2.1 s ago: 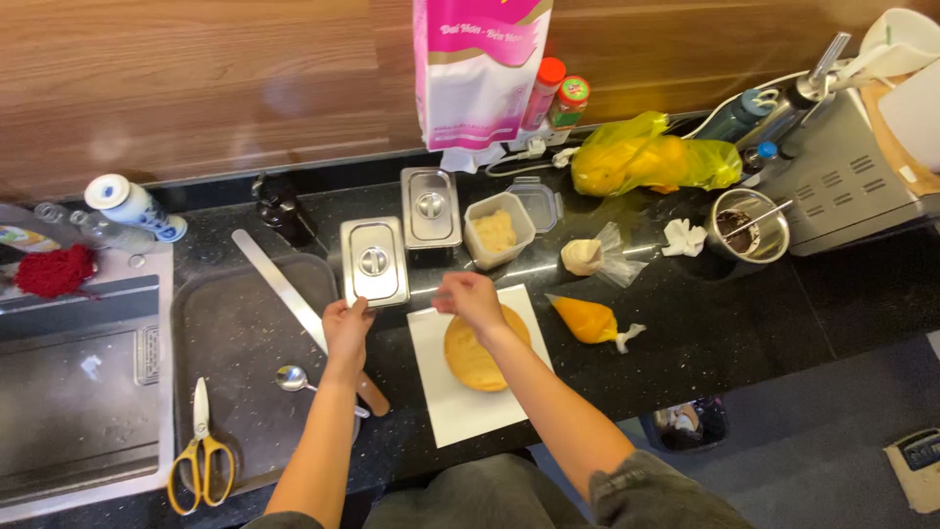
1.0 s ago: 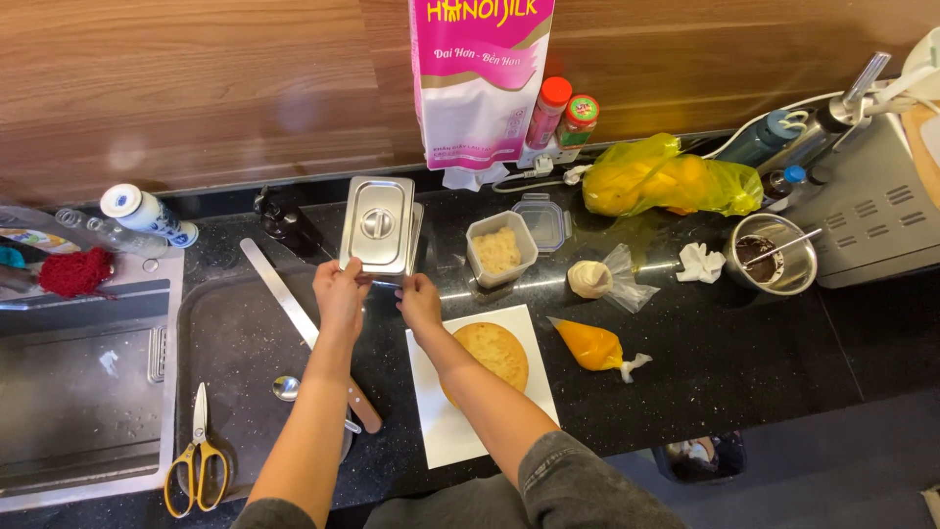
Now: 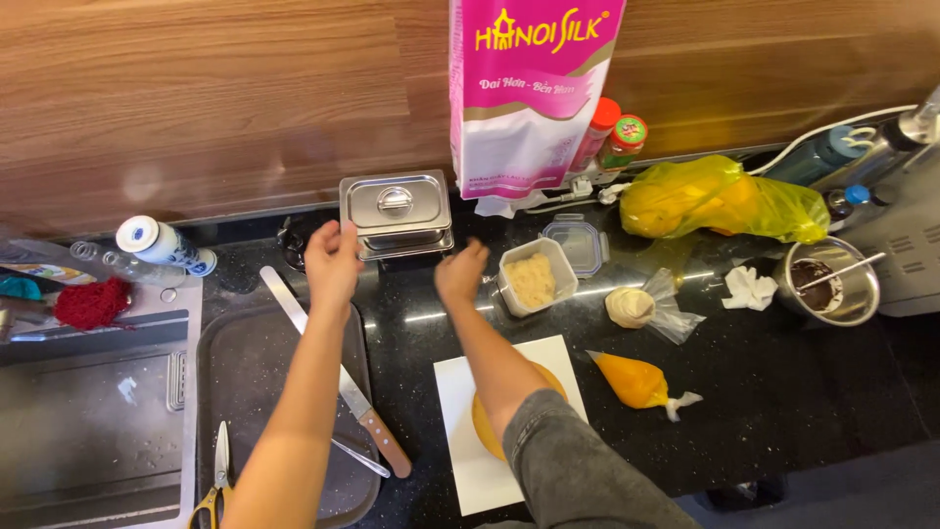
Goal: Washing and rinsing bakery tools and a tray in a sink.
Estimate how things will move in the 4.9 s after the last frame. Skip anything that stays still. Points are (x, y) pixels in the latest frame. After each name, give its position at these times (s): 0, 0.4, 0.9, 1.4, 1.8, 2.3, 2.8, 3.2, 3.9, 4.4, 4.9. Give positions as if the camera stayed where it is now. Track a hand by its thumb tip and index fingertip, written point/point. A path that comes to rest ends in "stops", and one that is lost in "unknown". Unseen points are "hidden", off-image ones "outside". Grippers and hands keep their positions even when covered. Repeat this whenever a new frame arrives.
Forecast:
clear plastic lid with blue rim: (576, 245) (576, 245) (576, 245) (572, 232) (597, 246) (541, 267) (537, 268) (562, 257) (542, 229) stops
square plastic tub of pale crumbs: (535, 279) (535, 279) (535, 279) (535, 279) (535, 279) (539, 293) (528, 288) (531, 273) (503, 237) stops
orange piping bag: (636, 381) (636, 381) (636, 381) (636, 381) (636, 381) (636, 381) (636, 381) (636, 381) (635, 361) (541, 385) (548, 355)
left hand: (351, 226)/(337, 222) (377, 337)/(369, 327) (382, 372)/(374, 363) (478, 338)/(469, 325) (508, 304)/(498, 290) (525, 287)/(501, 284) (529, 284)/(500, 271) (560, 295)/(544, 219) (590, 373)/(567, 342) (531, 374)/(525, 354) (559, 357)/(527, 327)
right hand: (453, 255)/(472, 237) (463, 247)/(481, 217) (560, 295)/(561, 299) (589, 258)/(587, 252) (638, 235)/(634, 227) (566, 260)/(579, 256) (563, 260)/(567, 262) (712, 369)/(713, 362) (633, 387)/(640, 349) (599, 402)/(594, 363) (634, 326)/(644, 287)

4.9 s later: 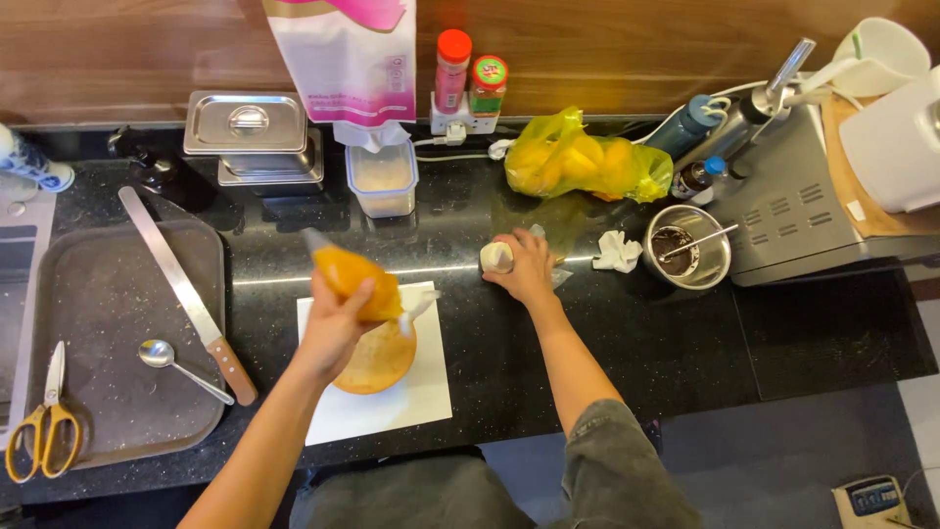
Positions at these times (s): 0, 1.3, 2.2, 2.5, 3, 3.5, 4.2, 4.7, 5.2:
white cream piping bag: (499, 257) outside outside outside outside outside outside outside (103, 524)
left hand: (366, 283)/(345, 256) outside outside outside outside outside outside outside outside
right hand: (486, 279)/(496, 241) (307, 511)/(316, 490) outside outside outside outside outside/(121, 523) outside/(117, 506) (116, 522)/(121, 492)

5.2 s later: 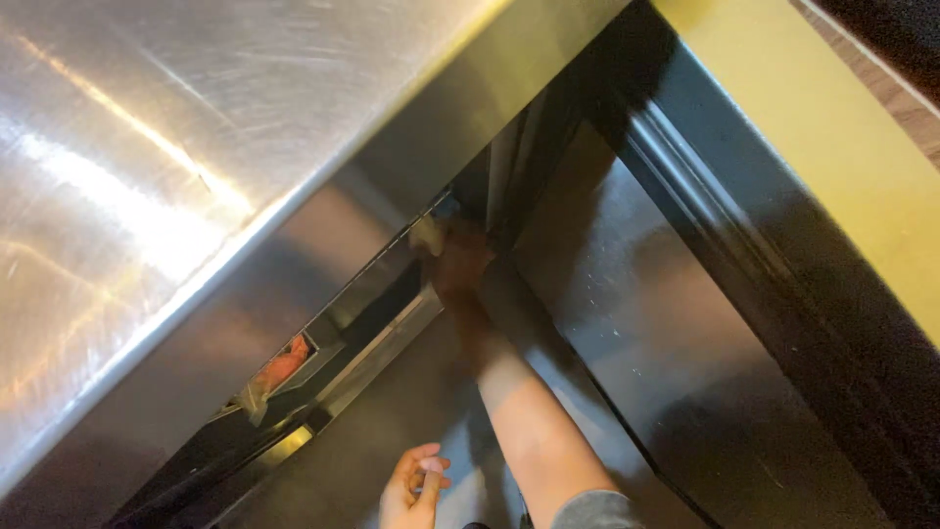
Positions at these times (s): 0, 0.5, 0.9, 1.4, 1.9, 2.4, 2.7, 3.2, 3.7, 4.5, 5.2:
white cream piping bag: (427, 234) (423, 223) (433, 220) (439, 217) (433, 202) (410, 210) (440, 238) (440, 238) hidden hidden hidden
left hand: (437, 466)/(436, 450) (443, 467)/(439, 456) (443, 479)/(438, 465) (456, 475)/(450, 464) (449, 470)/(443, 460) outside/(431, 510) outside unknown
right hand: (419, 247)/(453, 224) (416, 239)/(450, 216) (414, 232)/(450, 210) (426, 226)/(451, 205) (422, 220)/(446, 200) (409, 243)/(440, 212) (530, 409)/(557, 371) unknown

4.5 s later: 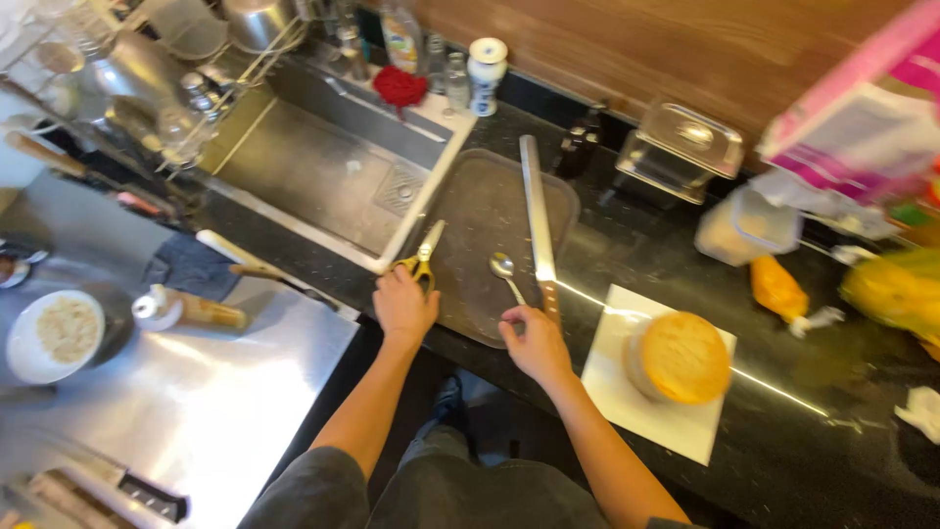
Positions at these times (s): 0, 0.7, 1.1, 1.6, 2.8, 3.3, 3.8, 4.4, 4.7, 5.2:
yellow-handled scissors: (420, 262) (273, 327) (284, 289) stops
metal spoon: (510, 279) (512, 263) (508, 271) (509, 281) (425, 241) (408, 256) (468, 259) (471, 248) (501, 248) (58, 255)
long wooden-handled cake knife: (539, 228) (539, 228) (539, 228) (538, 227) (506, 239) (473, 218) (478, 187) (493, 177) stops
dark brown tray: (496, 242) (496, 242) (496, 242) (487, 245) (495, 236) (462, 225) (453, 197) (480, 190) stops
dark pump bottle: (579, 144) (579, 144) (579, 144) (579, 144) (579, 144) (579, 144) (579, 144) (587, 142) (526, 107) (118, 152)
left hand: (436, 291)/(405, 273) (291, 345)/(261, 326) (294, 297)/(274, 280) (440, 255)/(437, 242) (432, 250)/(424, 253) (416, 261)/(409, 268) (474, 263)/(474, 272) (478, 253)/(473, 262) (504, 250)/(502, 254) (87, 273)/(117, 274)
right hand: (502, 326)/(506, 317) (495, 298)/(496, 292) (507, 298)/(508, 291) (537, 303)/(558, 293) (530, 286)/(544, 278) (515, 236)/(537, 231) (510, 173)/(533, 154) (566, 128)/(612, 121) (496, 103)/(537, 71) (56, 165)/(50, 109)

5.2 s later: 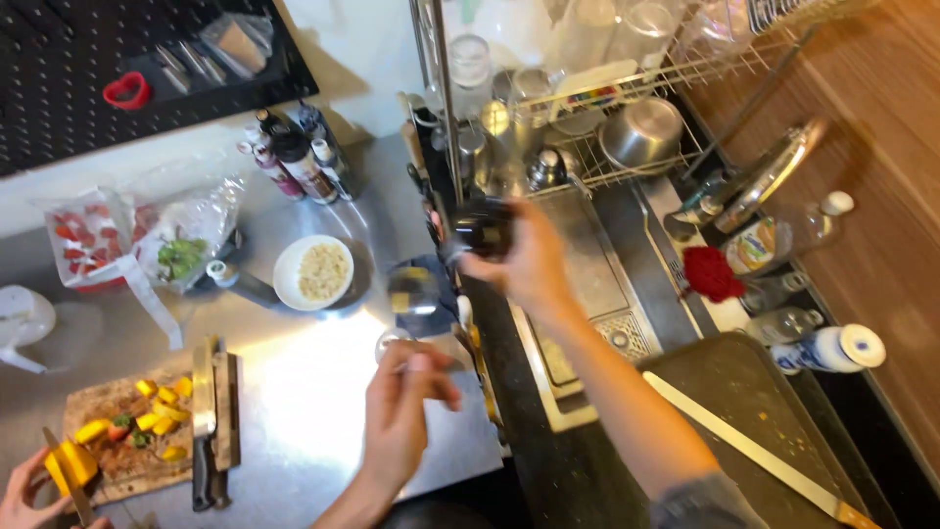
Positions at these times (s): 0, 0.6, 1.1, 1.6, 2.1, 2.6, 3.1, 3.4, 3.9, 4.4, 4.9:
metal spoon: (413, 323) (324, 219) (614, 392) outside outside outside outside outside (683, 527) (686, 508) outside
dark pump bottle: (482, 231) (323, 165) hidden hidden hidden hidden hidden hidden hidden hidden hidden
left hand: (423, 361)/(435, 368) (329, 238)/(335, 244) (612, 407)/(614, 417) outside outside outside outside outside outside outside outside
right hand: (461, 254)/(487, 208) (320, 199)/(330, 196) (634, 438)/(627, 427) outside outside outside outside outside outside outside outside

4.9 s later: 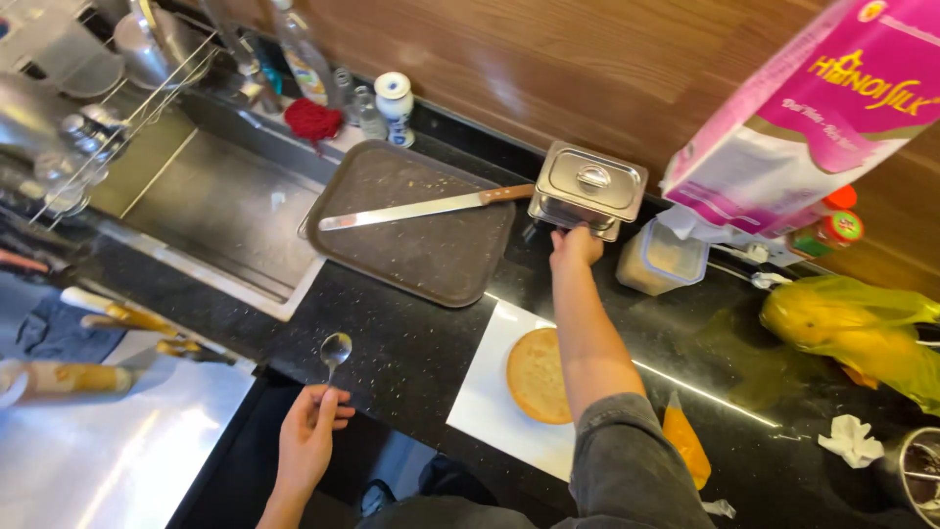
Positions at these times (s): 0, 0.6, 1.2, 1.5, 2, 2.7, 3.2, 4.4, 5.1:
lidded steel pan: (590, 182) (518, 275) (296, 495) (288, 527) outside outside (286, 504) outside outside
lidded steel pan: (574, 219) (477, 313) outside hidden hidden hidden (320, 494) (286, 463) (252, 482)
steel fridge door: hidden (215, 527) (215, 527) (232, 519) (264, 502) (396, 450) stops
metal spoon: (332, 367) (237, 506) outside outside outside outside outside outside outside
left hand: (333, 395)/(340, 394) (236, 526)/(238, 526) outside outside outside outside outside outside outside
right hand: (579, 218)/(583, 215) (521, 315)/(514, 306) (337, 513)/(337, 494) (333, 525)/(333, 518) outside outside (322, 488)/(324, 481) (299, 455)/(301, 447) (255, 462)/(254, 455)

